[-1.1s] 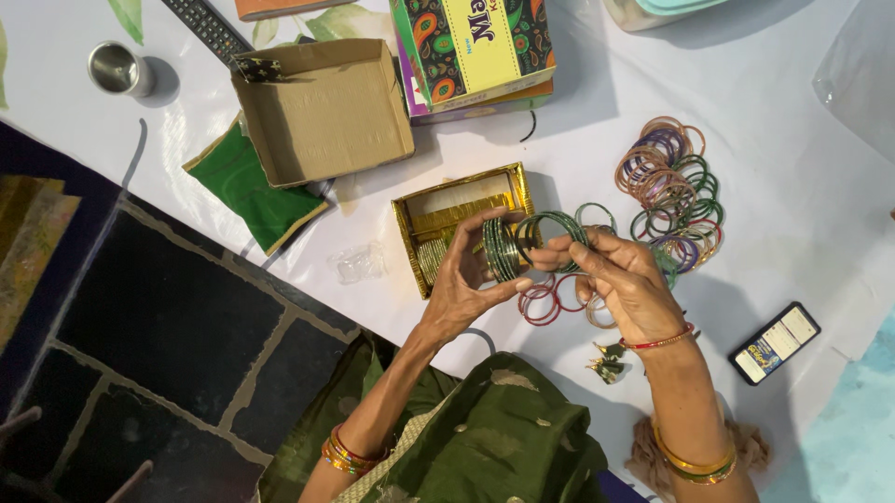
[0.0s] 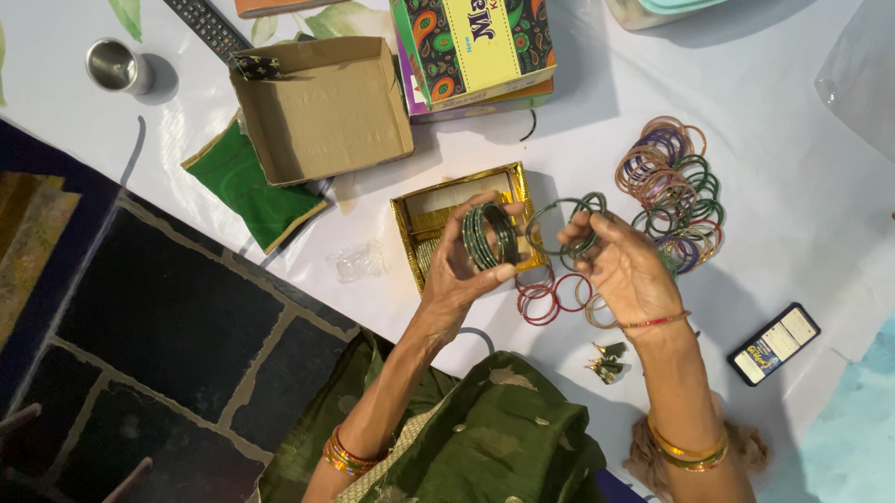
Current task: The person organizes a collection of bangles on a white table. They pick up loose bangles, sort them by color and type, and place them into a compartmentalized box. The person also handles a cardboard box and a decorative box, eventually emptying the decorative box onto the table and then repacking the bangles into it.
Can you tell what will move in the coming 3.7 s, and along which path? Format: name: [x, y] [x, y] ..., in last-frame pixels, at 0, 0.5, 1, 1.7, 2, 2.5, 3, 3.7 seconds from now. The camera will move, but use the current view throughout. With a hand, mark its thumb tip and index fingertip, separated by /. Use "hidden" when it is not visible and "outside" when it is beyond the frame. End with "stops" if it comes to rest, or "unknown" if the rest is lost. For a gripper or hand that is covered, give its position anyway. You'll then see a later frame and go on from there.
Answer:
stack of green glittery bangles: [489, 238] [466, 240] [494, 241] [501, 248] [485, 250] [472, 251] [465, 239] [466, 240]
small bunch of green bangles: [585, 226] [607, 139] [584, 210] [561, 239] [591, 235] [584, 235] [596, 222] [621, 144]
single dark green bangle: [555, 229] [594, 135] [579, 138] stops
single light green bangle: hidden hidden hidden hidden [546, 237] [542, 242] [549, 227] [586, 143]
left hand: [516, 273]/[493, 195] [498, 268]/[466, 203] [523, 281]/[497, 205] [533, 291]/[504, 208] [514, 293]/[490, 205] [478, 289]/[479, 198] [478, 273]/[466, 192] [495, 270]/[466, 205]
right hand: [606, 220]/[583, 218] [609, 134]/[602, 132] [596, 209]/[580, 196] [564, 253]/[552, 250] [601, 239]/[584, 241] [603, 238]/[585, 236] [606, 237]/[598, 227] [595, 146]/[607, 131]

